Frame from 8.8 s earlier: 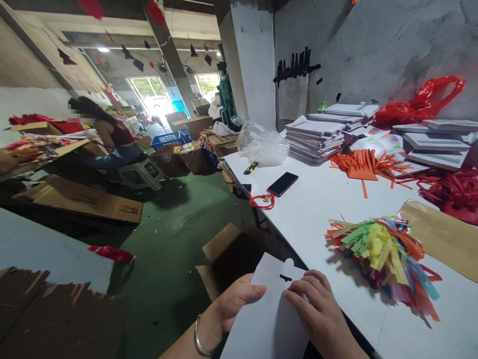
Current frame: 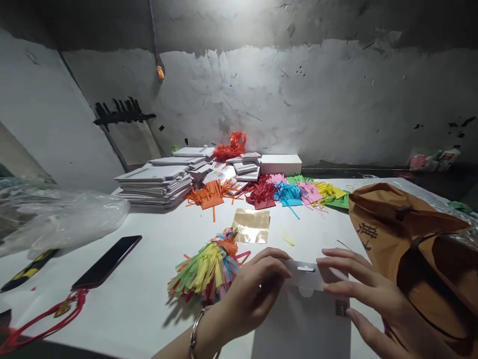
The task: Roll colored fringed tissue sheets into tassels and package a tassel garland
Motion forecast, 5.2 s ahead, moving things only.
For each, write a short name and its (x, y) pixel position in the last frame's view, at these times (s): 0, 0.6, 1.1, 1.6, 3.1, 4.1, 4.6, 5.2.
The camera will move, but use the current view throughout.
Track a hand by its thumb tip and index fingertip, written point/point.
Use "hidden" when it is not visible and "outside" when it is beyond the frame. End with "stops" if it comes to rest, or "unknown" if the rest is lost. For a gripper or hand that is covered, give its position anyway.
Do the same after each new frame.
white cardboard packaging envelope: (302, 324) (298, 338) (297, 335) (300, 340) (292, 342) (287, 343) (288, 343) (292, 346)
left hand: (281, 281)/(292, 283) (284, 287)/(300, 276) (292, 287)/(300, 270) (294, 290)/(303, 271) (289, 289)/(297, 257) (292, 291)/(304, 257) (294, 291)/(305, 258) (303, 298)/(309, 263)
right hand: (342, 299)/(323, 286) (314, 295)/(297, 277) (311, 285)/(298, 271) (312, 287)/(303, 278) (313, 283)/(306, 276) (316, 288)/(322, 287) (318, 289)/(318, 291) (322, 295)/(323, 292)

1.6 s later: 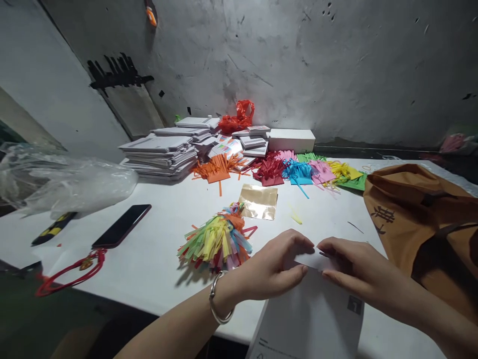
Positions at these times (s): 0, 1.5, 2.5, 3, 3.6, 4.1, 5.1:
white cardboard packaging envelope: (311, 319) (300, 317) (294, 317) (295, 317) (299, 320) (297, 317) (297, 317)
left hand: (306, 271)/(317, 253) (299, 268)/(310, 237) (303, 270)/(318, 238) (304, 270)/(318, 239) (314, 278)/(322, 245) (312, 265)/(319, 246) (317, 264)/(320, 246)
right hand: (324, 268)/(315, 258) (324, 264)/(317, 256) (327, 268)/(335, 269) (329, 269)/(329, 271) (332, 275)/(336, 274) (329, 273)/(321, 268) (330, 271)/(331, 269)

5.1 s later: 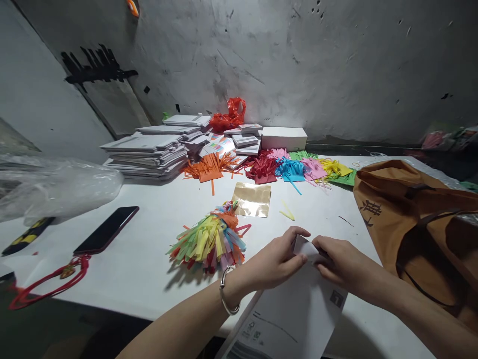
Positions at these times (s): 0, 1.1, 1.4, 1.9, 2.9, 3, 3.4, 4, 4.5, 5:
white cardboard packaging envelope: (290, 310) (294, 312) (293, 313) (295, 315) (299, 321) (297, 321) (265, 330) (106, 278) (187, 222) (199, 208)
glossy tan sticker sheet: (252, 200) (252, 200) (252, 200) (252, 200) (252, 200) (252, 200) (252, 200) (252, 200) (245, 199) (247, 190)
left hand: (308, 258)/(311, 241) (312, 258)/(314, 246) (312, 258)/(315, 246) (317, 260)/(316, 250) (312, 252)/(297, 267) (308, 250)/(292, 267) (247, 286)/(258, 286) (140, 236)/(131, 255) (222, 188)/(223, 182) (233, 177)/(236, 161)
right hand: (321, 264)/(322, 262) (324, 268)/(333, 270) (322, 268)/(331, 269) (324, 275)/(330, 270) (317, 275)/(346, 289) (318, 276)/(347, 291) (323, 322)/(310, 333) (278, 225)/(274, 225) (258, 189)/(259, 190) (265, 182)/(273, 180)

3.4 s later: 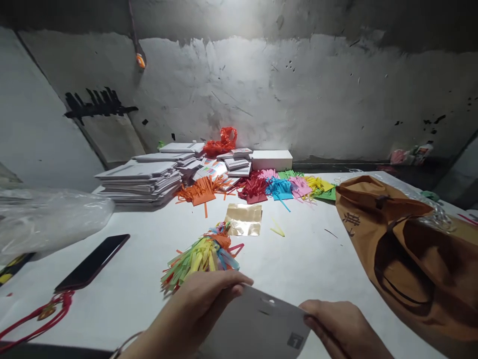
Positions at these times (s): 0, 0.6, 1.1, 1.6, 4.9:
white cardboard packaging envelope: (255, 331) (108, 302) (181, 246) (194, 231) (172, 324)
glossy tan sticker sheet: (243, 219) (243, 219) (238, 220) (239, 210) (276, 309)
left hand: (239, 290)/(249, 291) (142, 259)/(130, 280) (216, 210)/(217, 205) (226, 199)/(229, 184) (246, 293)/(259, 294)
right hand: (305, 320)/(297, 337) (268, 241)/(265, 242) (250, 208)/(251, 209) (255, 202)/(264, 199) (301, 303)/(300, 275)

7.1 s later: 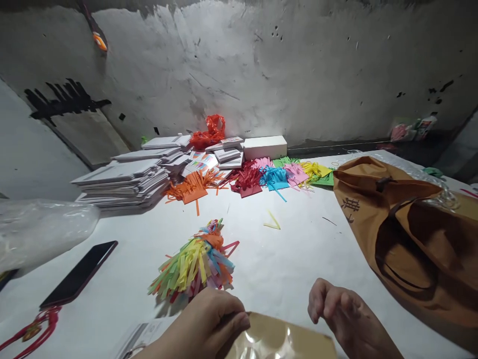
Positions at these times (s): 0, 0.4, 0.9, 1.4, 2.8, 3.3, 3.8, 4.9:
white cardboard packaging envelope: (146, 339) (87, 328) (180, 223) (150, 289) (156, 355) outside outside (273, 339)
glossy tan sticker sheet: (284, 342) (192, 271) (230, 215) (234, 212) stops
small clear round sticker: hidden hidden hidden hidden hidden hidden (292, 331) (284, 303)
left hand: (252, 313)/(240, 338) (173, 233)/(170, 247) (216, 191)/(214, 191) (262, 297)/(252, 284) (263, 298)/(267, 284) (298, 349)/(287, 283) (277, 295)/(270, 297) (277, 288)/(271, 289)
right hand: (341, 296)/(327, 323) (343, 279)/(327, 279) unknown

